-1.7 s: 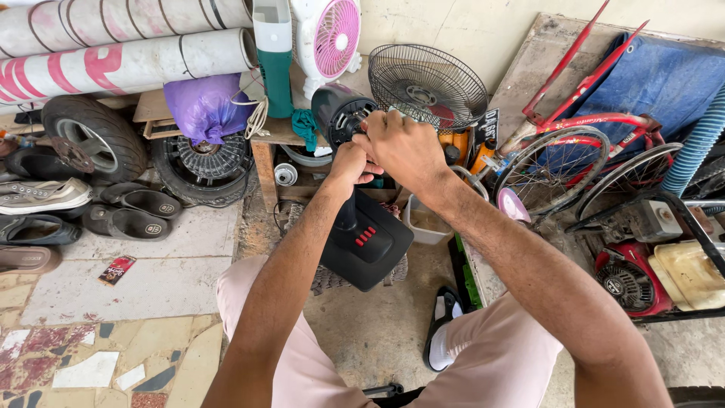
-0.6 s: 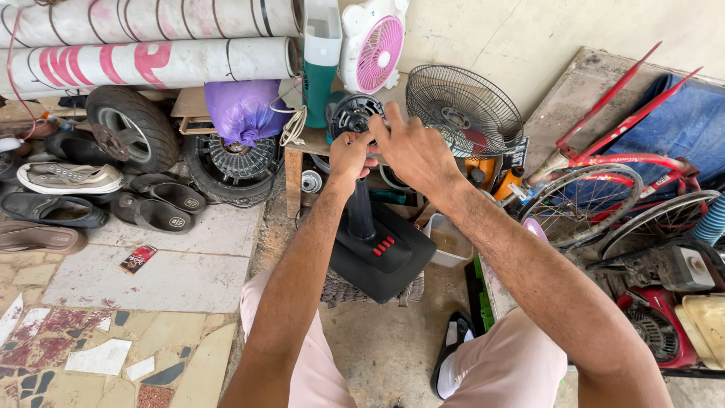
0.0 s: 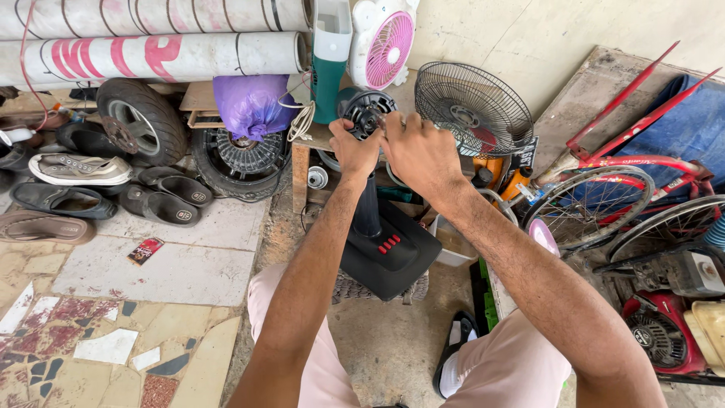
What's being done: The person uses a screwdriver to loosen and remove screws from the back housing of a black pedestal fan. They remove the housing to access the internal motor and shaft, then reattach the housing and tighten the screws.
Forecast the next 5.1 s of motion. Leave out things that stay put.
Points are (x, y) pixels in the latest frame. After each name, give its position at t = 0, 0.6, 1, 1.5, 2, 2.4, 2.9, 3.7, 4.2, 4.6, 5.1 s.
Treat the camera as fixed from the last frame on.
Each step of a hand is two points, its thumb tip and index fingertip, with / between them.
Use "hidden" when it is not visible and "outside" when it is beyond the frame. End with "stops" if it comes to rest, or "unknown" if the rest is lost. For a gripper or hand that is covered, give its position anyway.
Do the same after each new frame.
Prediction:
black pedestal fan: (367, 209) (367, 206) (367, 205) (368, 206) (371, 206) (373, 210) (380, 209) (414, 232) (415, 220) (419, 217) (428, 217)
screwdriver with stars-and-stripes handle: (379, 122) hidden hidden hidden (388, 128) (395, 134) (425, 151) (506, 144) (482, 175) (463, 170) (458, 169)
left hand: (382, 131)/(350, 125) (383, 130)/(334, 113) (382, 128)/(333, 111) (381, 130)/(335, 113) (384, 134)/(339, 114) (391, 135)/(344, 116) (402, 150)/(355, 122) (440, 190)/(399, 145) (419, 182)/(388, 149) (415, 181)/(396, 145) (416, 180)/(418, 139)
right hand: (382, 138)/(399, 122) (397, 132)/(398, 124) (389, 139)/(396, 130) (382, 137)/(398, 130) (386, 137)/(405, 130) (396, 140)/(416, 135) (423, 161)/(443, 153) (524, 154)/(499, 157) (463, 180)/(467, 185) (452, 170)/(449, 168) (436, 176)/(445, 175)

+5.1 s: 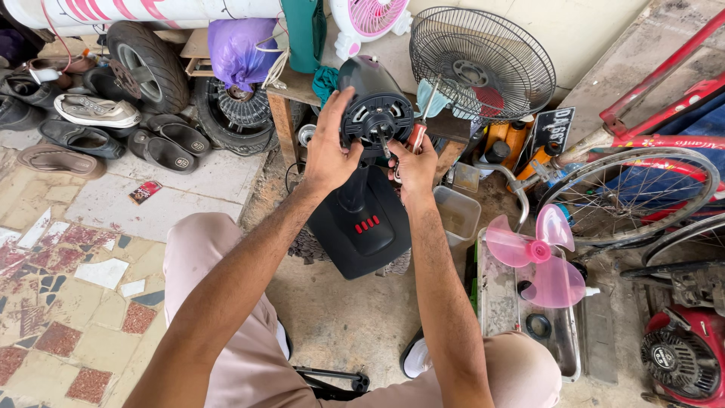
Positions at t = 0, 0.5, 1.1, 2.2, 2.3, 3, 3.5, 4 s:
black pedestal fan: (355, 186) (352, 186) (349, 184) (350, 183) (349, 182) (355, 169) stops
screwdriver with stars-and-stripes handle: (417, 135) (415, 136) (413, 136) (414, 141) (415, 140) (424, 149) (428, 120) (426, 109)
left hand: (355, 143)/(347, 90) (354, 141)/(358, 116) (351, 141)/(362, 90) (352, 147)/(356, 82) (356, 145)/(350, 82) (378, 201)/(374, 193) (398, 196)/(397, 192) (401, 194)/(401, 192)
right hand: (389, 140)/(401, 140) (390, 138)/(400, 141) (388, 139)/(400, 147) (387, 141)/(397, 149) (388, 140)/(398, 148) (417, 172)/(426, 156) (428, 138)/(438, 122) (424, 130)/(433, 116)

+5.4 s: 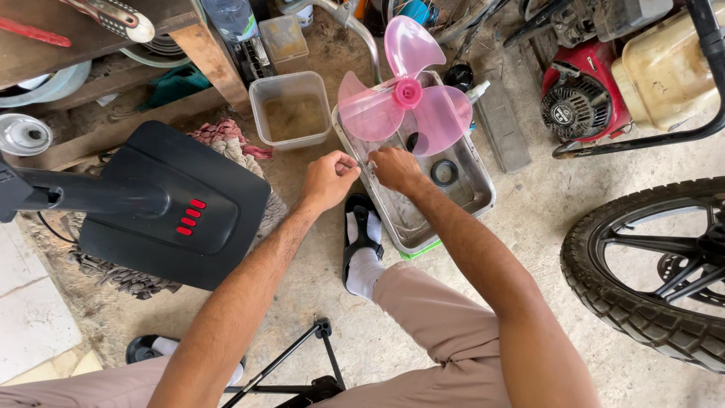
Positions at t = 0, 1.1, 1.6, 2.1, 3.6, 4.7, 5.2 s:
left hand: (357, 170)/(352, 166) (359, 176)/(354, 172) (358, 178)/(352, 173) (349, 167)/(344, 163) (34, 214)/(66, 179) (15, 203)/(68, 200) (20, 205)/(72, 201)
right hand: (376, 170)/(372, 161) (373, 160)/(373, 155) (376, 167)/(374, 158) (366, 156)/(369, 153) (18, 174)/(5, 162) (27, 174)/outside (33, 173)/outside

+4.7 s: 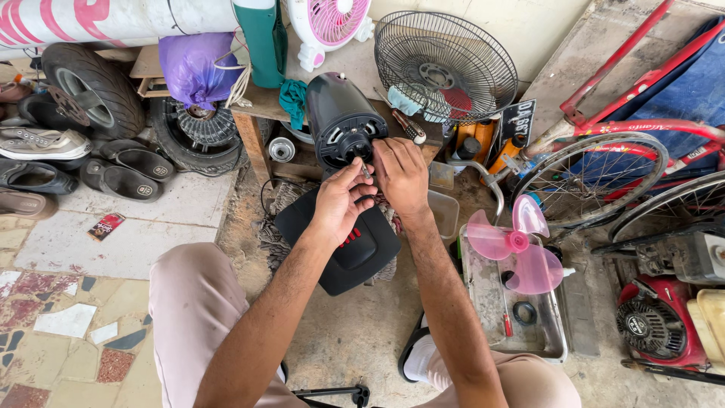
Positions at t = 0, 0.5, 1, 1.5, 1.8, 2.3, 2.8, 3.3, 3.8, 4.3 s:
screwdriver with stars-and-stripes handle: (404, 122) (404, 122) (404, 122) (404, 122) (408, 126) (404, 124) (414, 130) (424, 166) (418, 219) (412, 209)
left hand: (356, 160)/(368, 171) (356, 161)/(368, 172) (356, 160)/(368, 172) (372, 182)/(380, 189) (384, 180)/(389, 187) (392, 167)/(396, 174) (396, 169)/(400, 173) (387, 169)/(410, 167) (396, 191)/(407, 186) (392, 183)/(403, 179)
right hand: (376, 151)/(377, 139) (375, 152)/(377, 139) (375, 150)/(377, 140) (413, 146)/(418, 135) (413, 146)/(422, 129) (406, 141)/(414, 125) (417, 142)/(427, 132) (436, 178)/(450, 169) (431, 234)/(446, 223) (417, 229)/(436, 218)

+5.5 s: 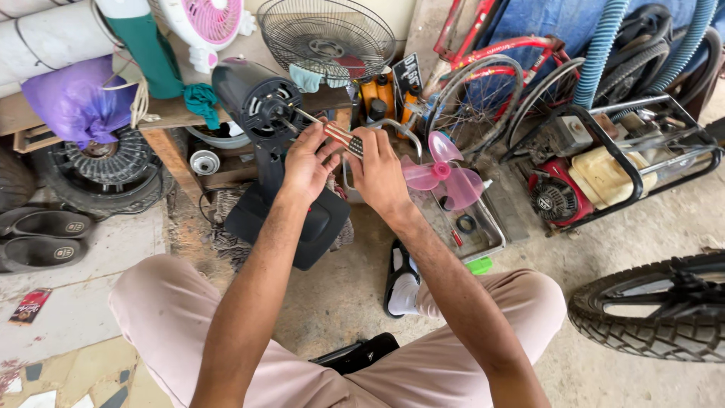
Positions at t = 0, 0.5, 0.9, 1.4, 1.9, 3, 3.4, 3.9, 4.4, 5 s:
right hand: (349, 155)/(356, 131) (343, 146)/(357, 140) (350, 165)/(351, 139) (338, 149)/(352, 143) (337, 161)/(351, 137) (331, 154)/(347, 139) (345, 163)/(338, 138) (333, 157)/(348, 131) (330, 160)/(344, 129) (338, 159)/(336, 131)

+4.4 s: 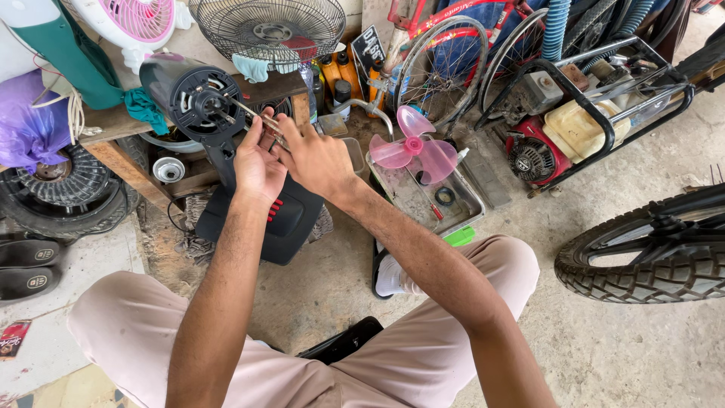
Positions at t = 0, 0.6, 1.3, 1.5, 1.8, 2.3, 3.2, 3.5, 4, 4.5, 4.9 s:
left hand: (256, 118)/(269, 113) (254, 121)/(268, 115) (255, 119)/(269, 113) (255, 123)/(267, 116) (251, 125)/(263, 116) (254, 125)/(264, 118) (208, 124)/(250, 110) (229, 115)/(257, 105) (231, 108)/(252, 108) (244, 112)/(266, 117) (241, 114)/(262, 108)
right hand: (279, 152)/(287, 118) (288, 150)/(279, 121) (287, 158)/(283, 119) (274, 134)/(288, 127) (293, 149)/(271, 120) (276, 154)/(282, 118) (278, 153)/(285, 121) (273, 148)/(270, 119) (277, 150)/(273, 120) (285, 126)/(288, 133) (281, 145)/(281, 120)

